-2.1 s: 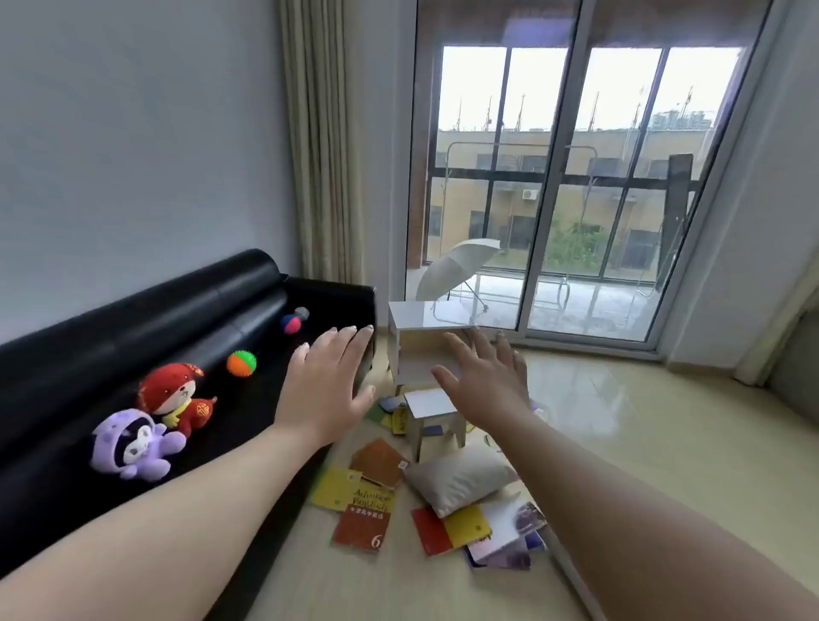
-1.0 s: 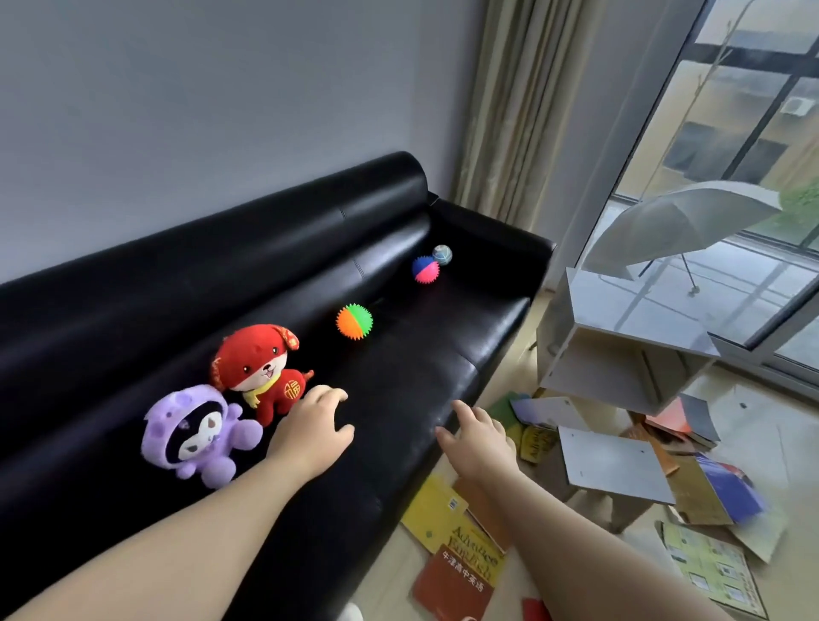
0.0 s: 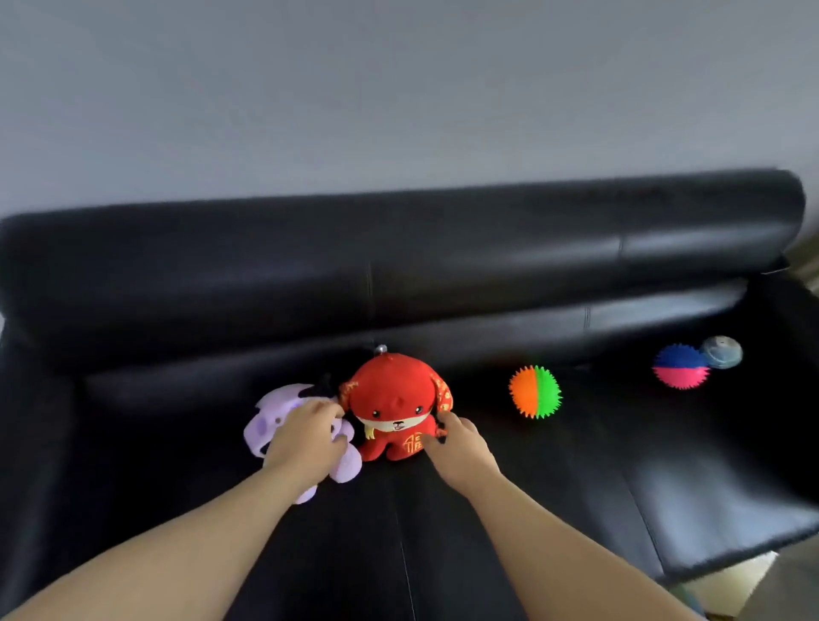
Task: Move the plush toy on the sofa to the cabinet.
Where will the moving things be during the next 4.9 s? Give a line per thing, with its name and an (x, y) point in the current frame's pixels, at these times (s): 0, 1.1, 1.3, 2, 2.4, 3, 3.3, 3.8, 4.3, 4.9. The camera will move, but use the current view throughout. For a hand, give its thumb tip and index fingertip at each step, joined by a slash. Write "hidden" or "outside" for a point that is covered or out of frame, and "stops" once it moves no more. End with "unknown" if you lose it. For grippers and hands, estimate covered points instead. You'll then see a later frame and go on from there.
purple plush toy: (292, 433) (311, 453) (319, 472) outside hidden hidden hidden hidden hidden hidden
red plush dog: (395, 405) (386, 431) (404, 472) outside hidden hidden hidden hidden hidden hidden
left hand: (343, 423)/(345, 399) (288, 419)/(286, 420) (303, 433)/(308, 428) outside unknown
right hand: (423, 427)/(431, 414) (401, 429)/(409, 426) (428, 458)/(430, 463) unknown

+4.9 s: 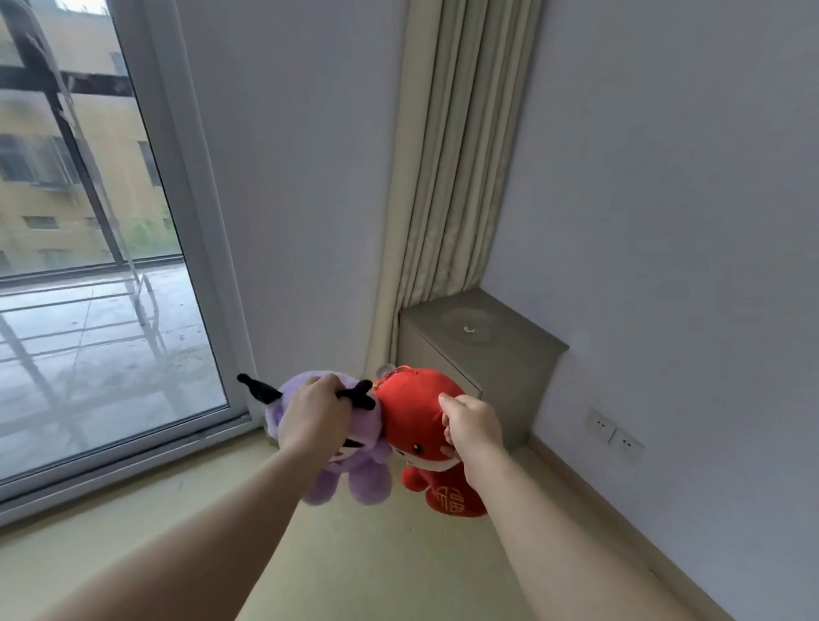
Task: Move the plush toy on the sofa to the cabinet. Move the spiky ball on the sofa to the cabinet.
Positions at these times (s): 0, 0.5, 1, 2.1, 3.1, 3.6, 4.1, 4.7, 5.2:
purple plush toy: (339, 438) (377, 293) (456, 256) (488, 294) (491, 300) (494, 283) (494, 285) (494, 285) hidden
red plush dog: (427, 437) (426, 298) (494, 263) (523, 308) (527, 314) (524, 299) (529, 300) (529, 300) hidden
left hand: (345, 389)/(345, 392) (378, 245)/(379, 248) (455, 221)/(456, 225) (491, 264)/(494, 263) (486, 278)/(501, 263) (499, 258)/(501, 246) (444, 247)/(436, 242) (347, 311)/(344, 311) (190, 556)/(190, 544)
right hand: (441, 394)/(442, 417) (436, 261)/(431, 268) (502, 234)/(497, 236) (536, 268)/(532, 273) (519, 277)/(539, 270) (515, 256)/(528, 249) (461, 255)/(464, 254) (373, 315)/(373, 315) (244, 508)/(234, 513)

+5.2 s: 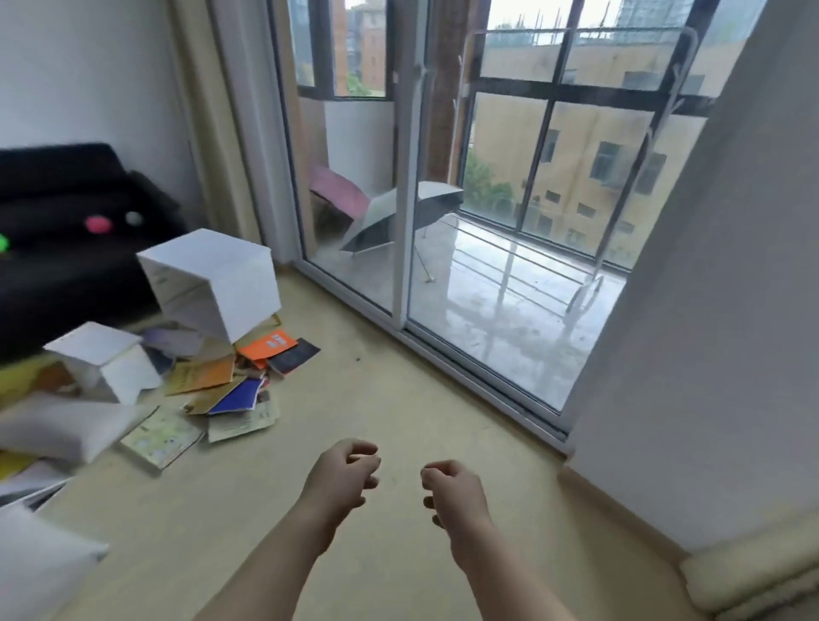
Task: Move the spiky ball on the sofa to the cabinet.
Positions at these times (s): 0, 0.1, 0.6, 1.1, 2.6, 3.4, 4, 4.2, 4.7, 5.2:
green and orange spiky ball: (3, 243) (3, 243) (3, 243) (3, 243) (3, 243) (3, 243) (3, 243) outside outside (13, 264)
blue and pink spiky ball: (97, 224) (97, 224) (97, 224) (97, 224) (97, 224) (97, 224) (97, 224) (97, 224) (92, 227) (75, 238)
left hand: (374, 458)/(381, 452) (278, 453)/(285, 448) outside outside outside outside outside outside outside (10, 231)/outside
right hand: (426, 477)/(419, 472) (334, 466)/(329, 462) outside outside outside outside outside (5, 209)/(3, 209) (59, 215)/(76, 208) (49, 223)/(64, 220)

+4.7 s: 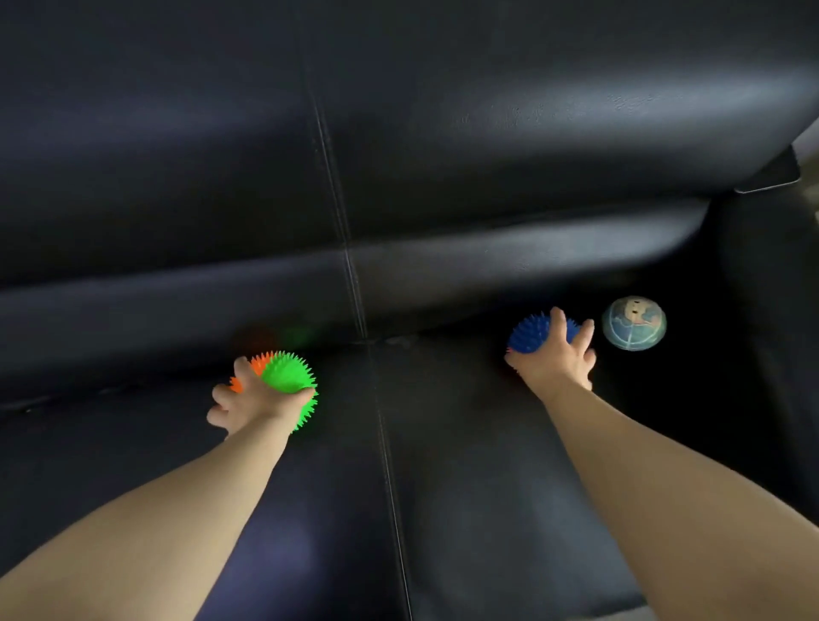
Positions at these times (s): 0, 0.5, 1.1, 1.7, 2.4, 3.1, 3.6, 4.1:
green and orange spiky ball: (275, 391) (331, 391) (282, 361) outside hidden hidden hidden hidden
blue and pink spiky ball: (543, 343) (485, 363) (389, 391) outside hidden hidden hidden hidden
left hand: (311, 388)/(244, 360) (363, 404)/(322, 351) (233, 371)/(196, 344) unknown
right hand: (506, 353)/(552, 309) (467, 382)/(502, 348) (393, 420)/(416, 403) unknown

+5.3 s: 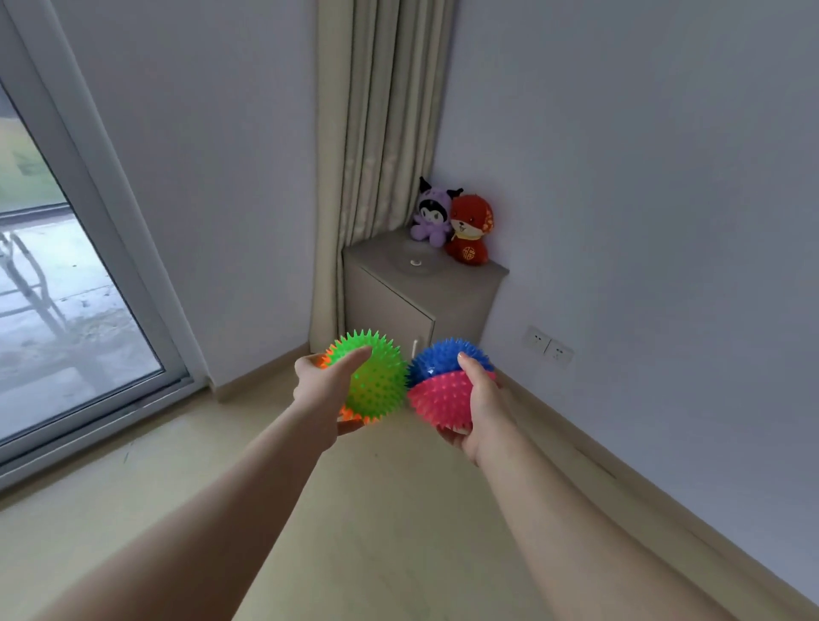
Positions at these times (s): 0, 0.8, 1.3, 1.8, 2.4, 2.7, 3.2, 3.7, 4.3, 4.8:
green and orange spiky ball: (365, 376) (399, 210) (408, 221) (409, 244) (409, 244) (408, 244) (408, 239) (410, 241) (410, 241) hidden
blue and pink spiky ball: (450, 384) (438, 216) (447, 225) (437, 247) (435, 241) (435, 242) (434, 237) (438, 231) (438, 231) hidden
left hand: (368, 345)/(332, 359) (400, 196)/(385, 206) (414, 212)/(396, 216) (414, 239)/(397, 238) (413, 240)/(399, 236) (411, 242)/(398, 236) (410, 235)/(399, 234) (392, 211)/(381, 212) (322, 200)/(315, 204) (74, 363)/(77, 357)
right hand: (448, 358)/(455, 380) (440, 205)/(448, 222) (448, 217)/(456, 228) (433, 236)/(446, 251) (433, 235)/(443, 237) (433, 241)/(442, 239) (436, 236)/(445, 234) (413, 217)/(414, 216) (337, 206)/(334, 207) (117, 337)/(105, 345)

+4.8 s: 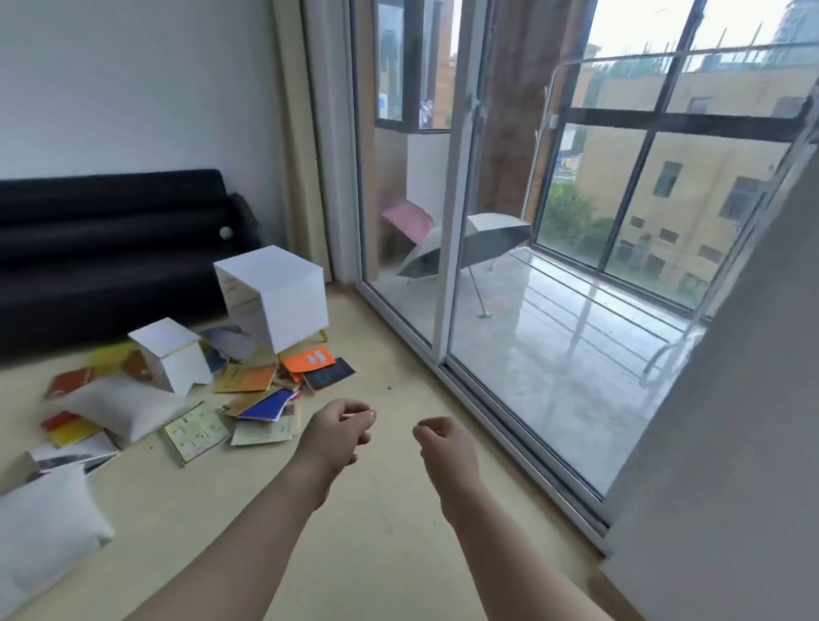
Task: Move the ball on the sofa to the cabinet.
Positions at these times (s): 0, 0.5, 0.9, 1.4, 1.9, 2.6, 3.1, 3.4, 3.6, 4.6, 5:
left hand: (368, 408)/(373, 408) (186, 333)/(192, 330) (88, 290)/(91, 290) outside outside outside outside outside outside/(2, 201) (150, 197)/(153, 198) (205, 212)/(207, 213)
right hand: (417, 428)/(412, 422) (236, 336)/(228, 333) (141, 292)/(134, 293) (32, 274)/(38, 283) outside outside outside outside (15, 207)/(16, 208) (164, 204)/(163, 203) (212, 218)/(213, 219)

